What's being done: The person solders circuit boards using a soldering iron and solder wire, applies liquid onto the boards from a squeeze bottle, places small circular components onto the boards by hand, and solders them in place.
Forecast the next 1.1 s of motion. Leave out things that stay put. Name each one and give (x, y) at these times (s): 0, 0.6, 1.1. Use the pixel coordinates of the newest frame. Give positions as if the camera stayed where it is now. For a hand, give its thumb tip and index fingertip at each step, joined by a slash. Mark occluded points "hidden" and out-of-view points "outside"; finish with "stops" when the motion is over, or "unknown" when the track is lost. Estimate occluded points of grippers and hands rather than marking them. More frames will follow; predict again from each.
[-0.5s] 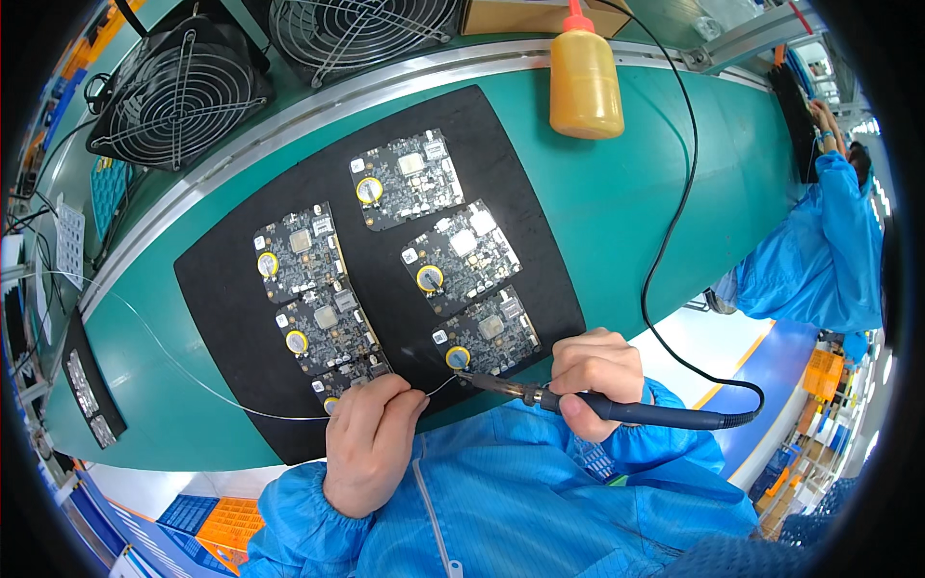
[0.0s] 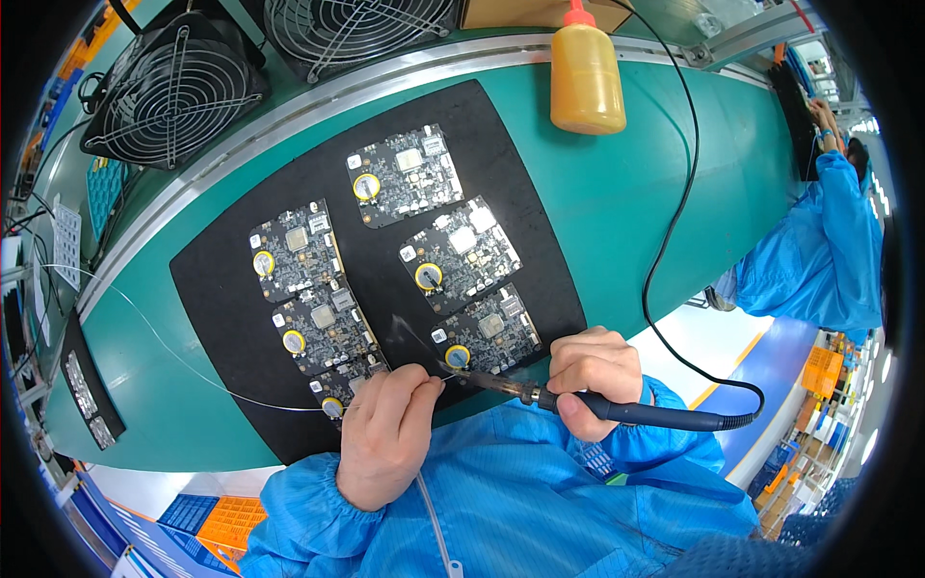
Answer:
blue-handled soldering iron: (593, 405) (609, 408) (788, 328)
thin silver solder wire: (199, 374) (131, 359) (131, 359)
left hand: (430, 394)/(431, 387) (287, 408)/(276, 405) (260, 390)/(258, 377)
right hand: (556, 397)/(559, 389) (586, 402)/(589, 398) (804, 290)/(774, 289)

